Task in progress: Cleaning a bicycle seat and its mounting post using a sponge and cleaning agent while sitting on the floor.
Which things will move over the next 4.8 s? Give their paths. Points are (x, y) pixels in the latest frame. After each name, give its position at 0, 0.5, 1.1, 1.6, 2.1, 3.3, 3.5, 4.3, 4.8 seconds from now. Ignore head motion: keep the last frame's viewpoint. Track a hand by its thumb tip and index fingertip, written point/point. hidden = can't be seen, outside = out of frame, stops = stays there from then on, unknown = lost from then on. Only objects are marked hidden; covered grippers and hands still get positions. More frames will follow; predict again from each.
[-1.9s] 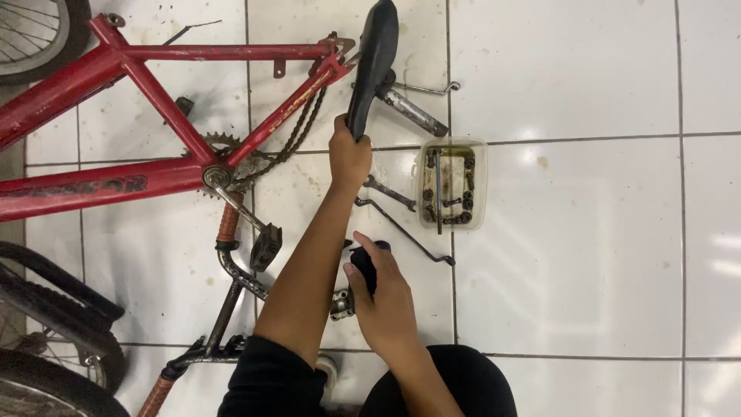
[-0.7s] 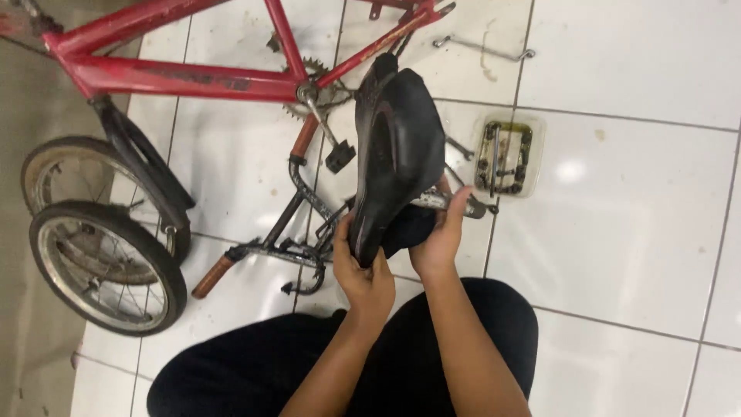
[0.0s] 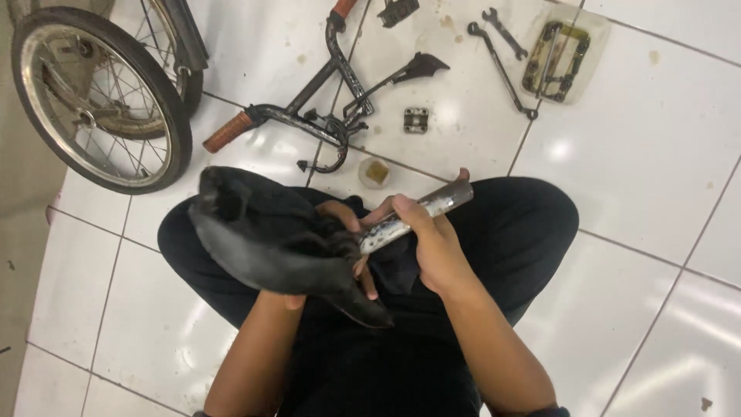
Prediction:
black bicycle seat with metal post: (284, 246) (226, 239) (265, 151) (263, 155) (261, 154) (275, 91) (288, 111) stops
dark navy cloth: (394, 264) (399, 252) (406, 238) (375, 179) stops
small yellow sponge: (375, 173) (375, 173) (375, 173) (380, 132) (380, 128) (379, 123) (377, 128) (378, 127) (384, 129)
left hand: (332, 261)/(335, 164) (282, 279)/(272, 221) (279, 179)/(265, 167) (292, 179)/(271, 158) (283, 184)/(266, 165) (278, 102)/(273, 95) (283, 106)/(277, 116) (286, 110)/(294, 111) (290, 113)/(296, 114)
right hand: (393, 198)/(362, 211) (412, 207)/(418, 183) (407, 159)/(408, 149) (395, 138)/(395, 144) (394, 128)/(391, 133) (376, 133)/(377, 116) (379, 135)/(373, 127) (370, 134)/(370, 121) (386, 128)/(377, 125)

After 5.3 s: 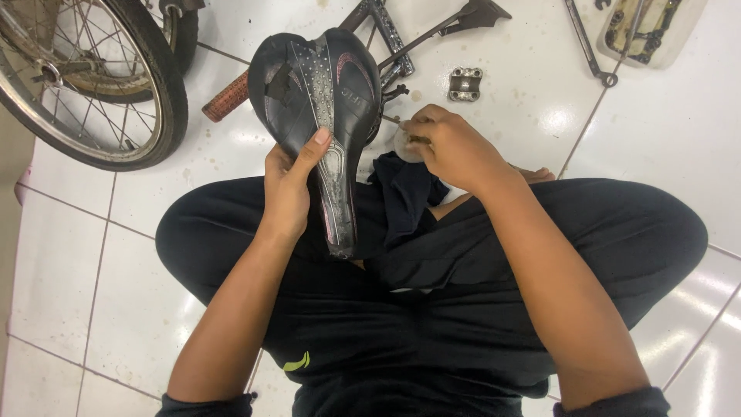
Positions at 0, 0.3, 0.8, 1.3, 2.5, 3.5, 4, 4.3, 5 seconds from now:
black bicycle seat with metal post: (323, 122) (324, 122) (326, 123) (326, 125) (347, 138) (355, 142) (339, 132) (352, 138) (354, 133)
small yellow sponge: (416, 139) (415, 140) (414, 139) (413, 138) (388, 102) (343, 163) (318, 217) (366, 93) (320, 220)
left hand: (330, 132)/(325, 129) (332, 132)/(326, 130) (336, 131)/(329, 130) (334, 130)/(329, 131) (316, 115)/(317, 108) (310, 144)/(324, 121) (278, 139)/(322, 116) (312, 134)/(348, 150) (288, 135)/(330, 160)
right hand: (414, 146)/(405, 133) (417, 144)/(404, 131) (422, 139)/(408, 137) (425, 139)/(407, 136) (404, 107)/(392, 84) (356, 183)/(335, 163) (324, 237)/(310, 235) (381, 107)/(357, 102) (332, 241)/(317, 241)

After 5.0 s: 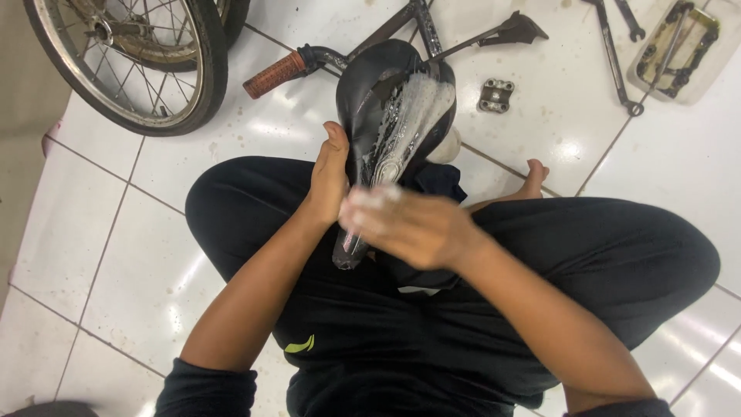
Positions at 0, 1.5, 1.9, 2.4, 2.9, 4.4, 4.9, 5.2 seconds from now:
black bicycle seat with metal post: (391, 133) (356, 88) (370, 101) (379, 124) (362, 138) (342, 99) (376, 127) (392, 134)
small yellow sponge: (355, 208) (351, 205) (355, 206) (400, 144) (380, 196) (358, 178) (417, 131) (376, 164)
left hand: (330, 126)/(363, 156) (300, 91)/(351, 84) (313, 92)/(360, 80) (301, 108)/(354, 90) (279, 116)/(348, 98) (275, 85)/(343, 77) (300, 107)/(349, 96) (314, 136)/(380, 138)
right hand: (364, 230)/(350, 228) (369, 220)/(348, 213) (371, 199)/(354, 209) (409, 149)/(412, 143) (389, 200)/(383, 203) (365, 183)/(369, 178) (419, 138)/(418, 134) (385, 165)/(387, 166)

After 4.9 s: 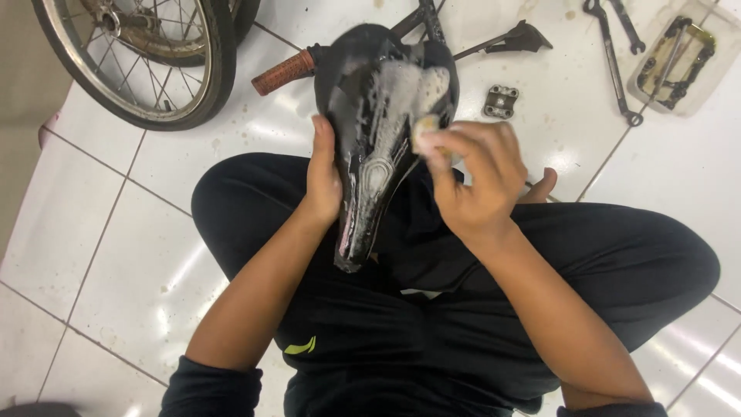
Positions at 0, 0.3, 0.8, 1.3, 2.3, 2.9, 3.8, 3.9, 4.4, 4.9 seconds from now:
black bicycle seat with metal post: (382, 130) (397, 136) (401, 144) (412, 130) (400, 113) (400, 118) (420, 145) (427, 158) (429, 180) (420, 168)
small yellow sponge: (425, 133) (383, 165) (409, 124) (406, 152) (421, 172) (422, 167) (428, 164) (438, 137) (420, 154) (403, 194)
left hand: (307, 107)/(355, 98) (320, 137)/(385, 140) (344, 133)/(393, 162) (367, 115)/(400, 120) (383, 124)/(389, 126) (387, 119)/(391, 123) (405, 143)/(413, 145) (413, 164)/(417, 160) (409, 203)/(421, 181) (413, 208)/(427, 165)
right hand: (427, 140)/(426, 136) (392, 167)/(394, 168) (414, 137)/(414, 127) (414, 160)/(410, 149) (428, 176)/(418, 177) (427, 173)/(429, 170) (442, 158)/(428, 155) (445, 142)/(442, 136) (426, 169)/(420, 163) (407, 204)/(399, 201)

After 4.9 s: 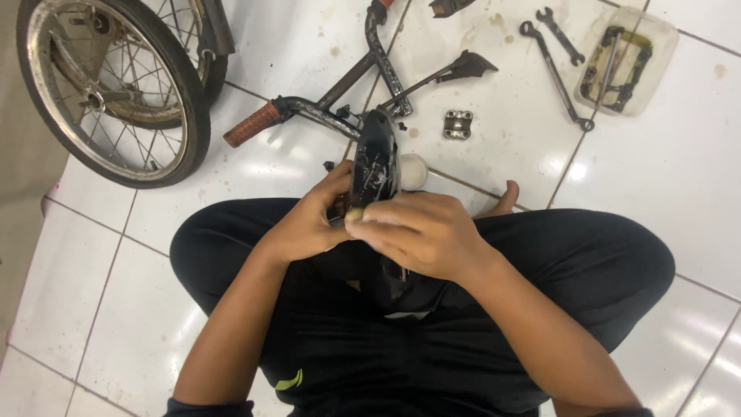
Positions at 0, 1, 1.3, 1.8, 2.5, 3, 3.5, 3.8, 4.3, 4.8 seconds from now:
black bicycle seat with metal post: (377, 191) (371, 205) (381, 208) (356, 245) (334, 241) (330, 236) (320, 212) (346, 217) (325, 218) (327, 224)
small yellow sponge: (355, 217) (383, 216) (357, 259) (385, 251) (371, 243) (404, 211) (401, 166) (422, 182) (444, 186) (428, 192)
left hand: (376, 228)/(384, 187) (396, 236)/(372, 224) (401, 260)/(374, 231) (375, 278)/(370, 257) (324, 284)/(316, 211) (292, 279)/(310, 199) (285, 279)/(315, 204) (284, 274)/(317, 206) (288, 228)/(316, 185) (292, 234)/(333, 177)
right hand: (359, 225)/(353, 224) (394, 222)/(389, 219) (362, 271)/(355, 264) (385, 260)/(379, 251) (382, 258)/(387, 254) (402, 226)/(399, 201) (408, 179)/(402, 153) (425, 186)/(415, 178) (456, 186)/(441, 177) (446, 189)/(430, 179)

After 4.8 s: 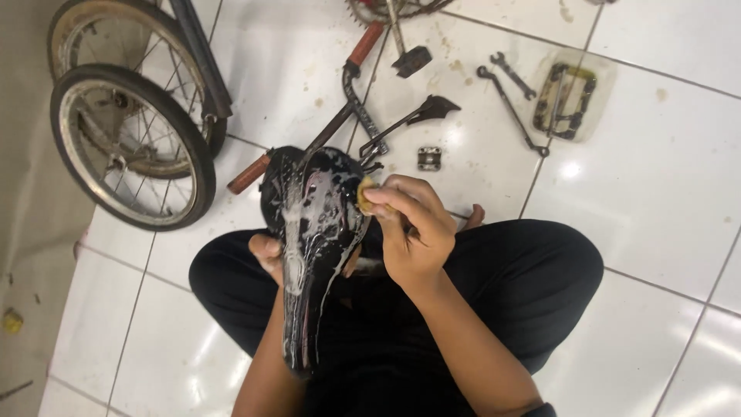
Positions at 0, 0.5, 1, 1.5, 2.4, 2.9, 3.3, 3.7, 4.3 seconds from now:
black bicycle seat with metal post: (310, 234) (309, 227) (305, 230) (284, 250) (305, 241) (308, 217) (312, 198) (322, 184) (281, 169)
small yellow sponge: (367, 196) (354, 222) (330, 262) (263, 254) (271, 256) (271, 237) (302, 176) (306, 196) (332, 227)
left hand: (283, 243)/(314, 195) (280, 237)/(316, 190) (291, 275)/(304, 222) (279, 292)/(271, 256) (310, 291)/(300, 253) (314, 246)/(303, 236) (310, 210)/(320, 179) (292, 189)/(323, 202) (248, 183)/(284, 160)
right hand: (380, 193)/(368, 186) (362, 220)/(357, 227) (334, 264)/(329, 262) (277, 259)/(257, 257) (283, 269)/(268, 259) (280, 247)/(272, 240) (302, 176)/(298, 162) (308, 211)/(299, 193) (336, 238)/(331, 226)

